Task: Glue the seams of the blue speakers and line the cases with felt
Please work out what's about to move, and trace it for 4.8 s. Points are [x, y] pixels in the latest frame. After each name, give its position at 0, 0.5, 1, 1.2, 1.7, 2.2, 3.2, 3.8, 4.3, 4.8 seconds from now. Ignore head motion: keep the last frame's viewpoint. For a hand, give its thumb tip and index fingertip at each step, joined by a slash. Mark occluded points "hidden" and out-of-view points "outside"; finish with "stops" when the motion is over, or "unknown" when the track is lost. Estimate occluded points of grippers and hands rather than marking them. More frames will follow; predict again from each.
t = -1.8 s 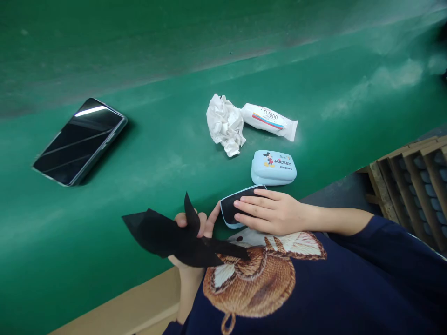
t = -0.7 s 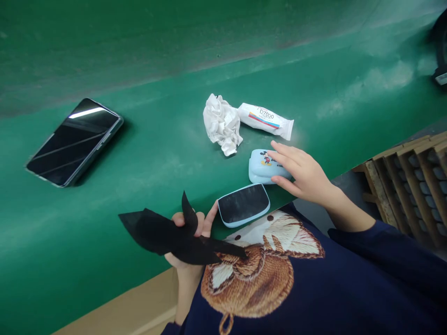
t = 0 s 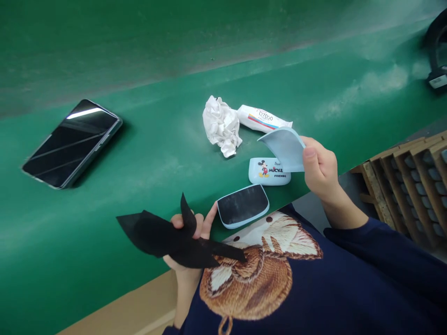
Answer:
bunch of black felt pieces: [172, 239] [173, 240] [175, 242] [172, 240] [174, 240] [178, 238] [176, 245] [186, 245] [173, 234] [172, 235]
light blue Mickey case shell: [285, 149] [259, 176] [307, 150] [308, 164] [307, 171] [327, 176] [244, 206] [238, 208] stops
black felt liner: hidden hidden hidden hidden hidden hidden hidden [208, 229] [213, 209] [246, 181]
left hand: [168, 224]/[180, 228] [169, 244]/[178, 230] [168, 235]/[177, 229] [166, 238]/[179, 228] [171, 240]/[179, 226] [163, 230]/[177, 227] [165, 232]/[175, 231] [185, 244]/[194, 239] [184, 234]/[188, 227] [175, 238]/[178, 229]
right hand: [305, 150]/[283, 140] [266, 163]/[253, 160] [323, 150]/[335, 126] [331, 149]/[350, 121] [313, 164]/[292, 161] [331, 159]/[329, 162] [255, 188]/[254, 183] [217, 233]/[225, 234] [226, 213]/[241, 216] [249, 179]/[249, 176]

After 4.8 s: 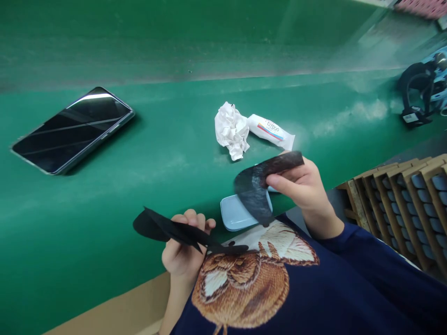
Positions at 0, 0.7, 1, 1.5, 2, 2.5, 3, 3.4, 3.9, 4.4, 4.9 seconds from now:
bunch of black felt pieces: [178, 232] [174, 243] [176, 244] [179, 244] [175, 252] [179, 247] [179, 245] [177, 246] [178, 247] [178, 246] [187, 238]
black felt liner: [260, 181] [253, 198] [243, 214] [244, 209] stops
left hand: [182, 234]/[183, 226] [171, 236]/[180, 229] [171, 233]/[182, 229] [173, 235]/[181, 227] [176, 229]/[184, 229] [176, 233]/[186, 227] [175, 229]/[185, 225] [177, 228]/[185, 226] [181, 228]/[186, 226] [174, 231]/[185, 228] [184, 231]/[189, 225]
right hand: [264, 180]/[262, 177] [254, 177]/[242, 183] [240, 200]/[228, 194] [241, 196]/[230, 191] [242, 213]/[234, 202] [246, 219]/[229, 210] [246, 221]/[230, 214] [244, 223]/[230, 218] [242, 222]/[230, 217] [244, 222]/[232, 217] [245, 224]/[234, 218]

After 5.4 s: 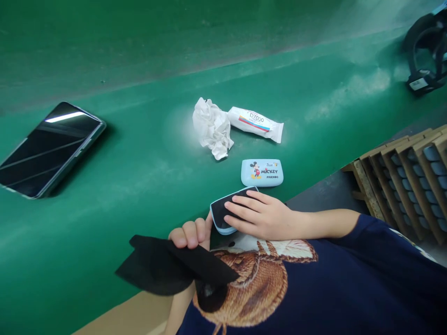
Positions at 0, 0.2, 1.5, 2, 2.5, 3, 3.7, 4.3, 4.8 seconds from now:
left hand: [169, 248]/[181, 253] [171, 248]/[181, 257] [170, 246]/[180, 252] [173, 245]/[179, 252] [174, 243]/[181, 253] [177, 240]/[182, 251] [173, 242]/[181, 253] stops
right hand: [240, 224]/[228, 220] [240, 224]/[229, 219] [251, 220]/[243, 212] [252, 220]/[246, 214] [253, 222]/[243, 217] [252, 224]/[242, 219] [247, 223]/[231, 215] [264, 202]/[255, 184] [267, 188]/[264, 163]

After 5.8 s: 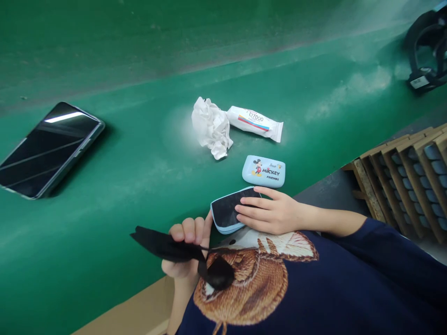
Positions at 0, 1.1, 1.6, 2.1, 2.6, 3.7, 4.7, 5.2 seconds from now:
bunch of black felt pieces: hidden [179, 248] [178, 249] [174, 250] [177, 248] [167, 251] [166, 232] [154, 239]
light blue Mickey case shell: [264, 171] [266, 171] [283, 167] [311, 159] hidden [239, 211] stops
black felt liner: hidden hidden hidden hidden hidden hidden [230, 233] [239, 205]
right hand: [251, 222]/[239, 220] [271, 181]/[268, 164] [290, 186]/[298, 140] [321, 148]/[312, 147] unknown

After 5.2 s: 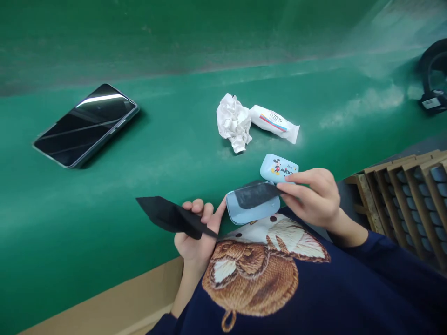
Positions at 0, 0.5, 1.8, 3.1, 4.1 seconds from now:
bunch of black felt pieces: [175, 217] [178, 222] [187, 224] stops
black felt liner: [256, 195] [245, 207] [251, 200] stops
left hand: [184, 216]/[189, 212] [184, 209]/[190, 209] [189, 219]/[194, 211] [181, 215]/[195, 210] [188, 219]/[198, 210]
right hand: [284, 189]/[278, 189] [267, 207]/[262, 206] [258, 216]/[250, 204] [282, 210]/[277, 205] [259, 228]/[248, 209]

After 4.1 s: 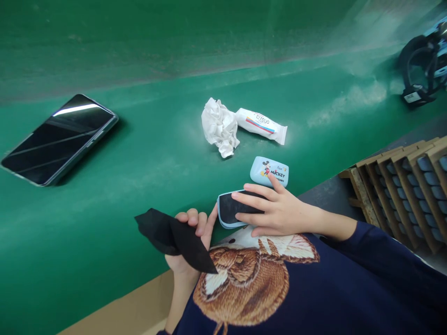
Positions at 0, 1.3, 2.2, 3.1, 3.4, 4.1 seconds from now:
bunch of black felt pieces: [175, 237] [175, 233] [176, 231] [171, 246] [171, 244] [176, 241]
light blue Mickey case shell: [270, 172] [284, 164] [284, 164] [278, 177] [283, 178] [256, 204]
left hand: [175, 232]/[186, 221] [177, 235]/[182, 223] [179, 231]/[183, 222] [174, 218]/[184, 221] [176, 221]/[185, 222] [178, 222]/[186, 223]
right hand: [251, 234]/[239, 215] [300, 161]/[293, 161] [250, 200]/[239, 180] [288, 164]/[274, 162] [275, 171]/[279, 165] [248, 225]/[255, 234]

